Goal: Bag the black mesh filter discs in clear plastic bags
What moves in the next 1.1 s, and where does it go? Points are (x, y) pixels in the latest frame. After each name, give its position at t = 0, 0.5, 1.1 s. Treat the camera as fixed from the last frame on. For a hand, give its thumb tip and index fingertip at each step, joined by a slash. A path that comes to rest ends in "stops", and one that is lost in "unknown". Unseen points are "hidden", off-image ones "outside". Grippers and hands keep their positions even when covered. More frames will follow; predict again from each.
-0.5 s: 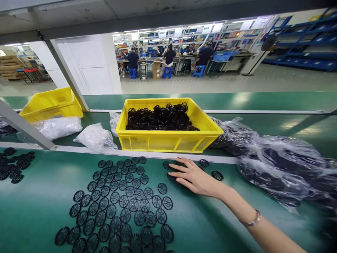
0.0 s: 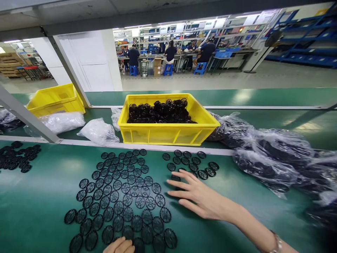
right hand: (180, 203)/(166, 194) (187, 241)/(169, 232) outside/(169, 249)

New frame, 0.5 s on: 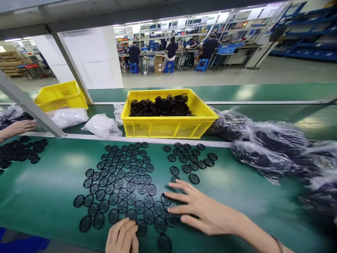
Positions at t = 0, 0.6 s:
right hand: (186, 218)/(170, 211) (187, 237)/(170, 226)

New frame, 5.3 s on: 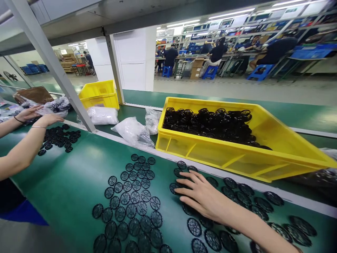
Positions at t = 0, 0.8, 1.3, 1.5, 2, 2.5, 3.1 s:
left hand: (128, 222)/(126, 208) (38, 129)/(60, 136) (82, 172)/(91, 165) (111, 197)/(110, 186) outside/(138, 233) unknown
right hand: (177, 198)/(169, 191) (150, 170)/(143, 168) (150, 176)/(142, 174) (154, 173)/(148, 174) (155, 195)/(147, 195) (182, 191)/(169, 184) (182, 187)/(170, 179)

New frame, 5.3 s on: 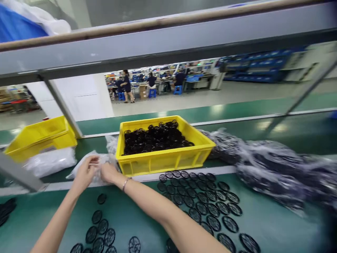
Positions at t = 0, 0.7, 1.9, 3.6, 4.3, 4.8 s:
clear plastic bag: (99, 169) (205, 153) (310, 203) (148, 184) (143, 186) (144, 187)
left hand: (95, 166)/(99, 158) (117, 166)/(112, 146) (317, 186)/(271, 174) (141, 151)/(143, 148) (135, 156)/(134, 153) (137, 154)/(134, 155)

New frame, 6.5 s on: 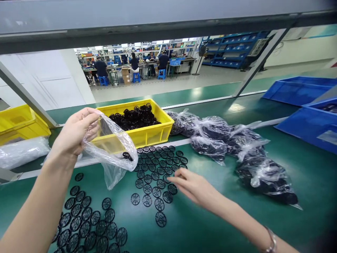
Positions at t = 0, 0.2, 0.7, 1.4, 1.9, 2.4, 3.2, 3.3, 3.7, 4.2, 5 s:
clear plastic bag: (111, 150) (111, 149) (109, 155) (110, 158) (107, 159) (105, 162) (117, 174) (116, 172) (116, 160) (117, 163) (112, 166)
stack of black mesh discs: (127, 156) (124, 157) (122, 161) (119, 162) (117, 165) (113, 167) hidden hidden hidden hidden hidden
stack of black mesh discs: hidden (179, 191) (173, 201) (164, 211) (162, 206) (146, 205) (119, 166) hidden hidden hidden hidden
stack of black mesh discs: hidden hidden hidden hidden hidden hidden hidden hidden (180, 176) (175, 185) (174, 187)
left hand: (105, 115)/(102, 115) (105, 117)/(103, 117) (105, 122)/(102, 123) (102, 124)/(101, 125) (100, 125)/(99, 127) (99, 126)/(96, 128) (127, 130)/(127, 130) (124, 125)/(123, 126) (112, 119)/(111, 121) (113, 122)/(112, 126) (109, 126)/(107, 129)
right hand: (178, 183)/(169, 180) (181, 197)/(179, 195) (173, 204)/(168, 200) (167, 214)/(158, 206) (163, 207)/(157, 200) (147, 208)/(139, 200) (112, 163)/(110, 160) (114, 160)/(110, 154) (183, 181)/(179, 177) (174, 186)/(170, 181) (174, 189)/(168, 183)

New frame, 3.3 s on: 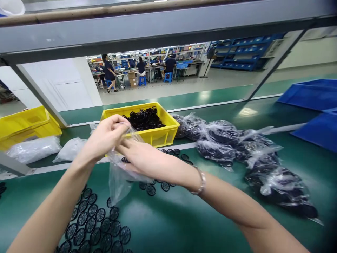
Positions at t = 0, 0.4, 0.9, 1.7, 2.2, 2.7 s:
clear plastic bag: (124, 169) (123, 158) (124, 161) (119, 164) (121, 167) (118, 168)
stack of black mesh discs: hidden (185, 180) (180, 188) (179, 190) (178, 181) hidden
left hand: (132, 126)/(130, 127) (121, 120)/(120, 122) (122, 123)/(120, 127) (118, 126)/(116, 130) (122, 129)/(121, 132) (135, 128)/(132, 131)
right hand: (122, 158)/(119, 152) (188, 184)/(185, 181) (178, 189)/(175, 184) (179, 192)/(173, 186) (174, 181)/(170, 178) (109, 176)/(110, 177)

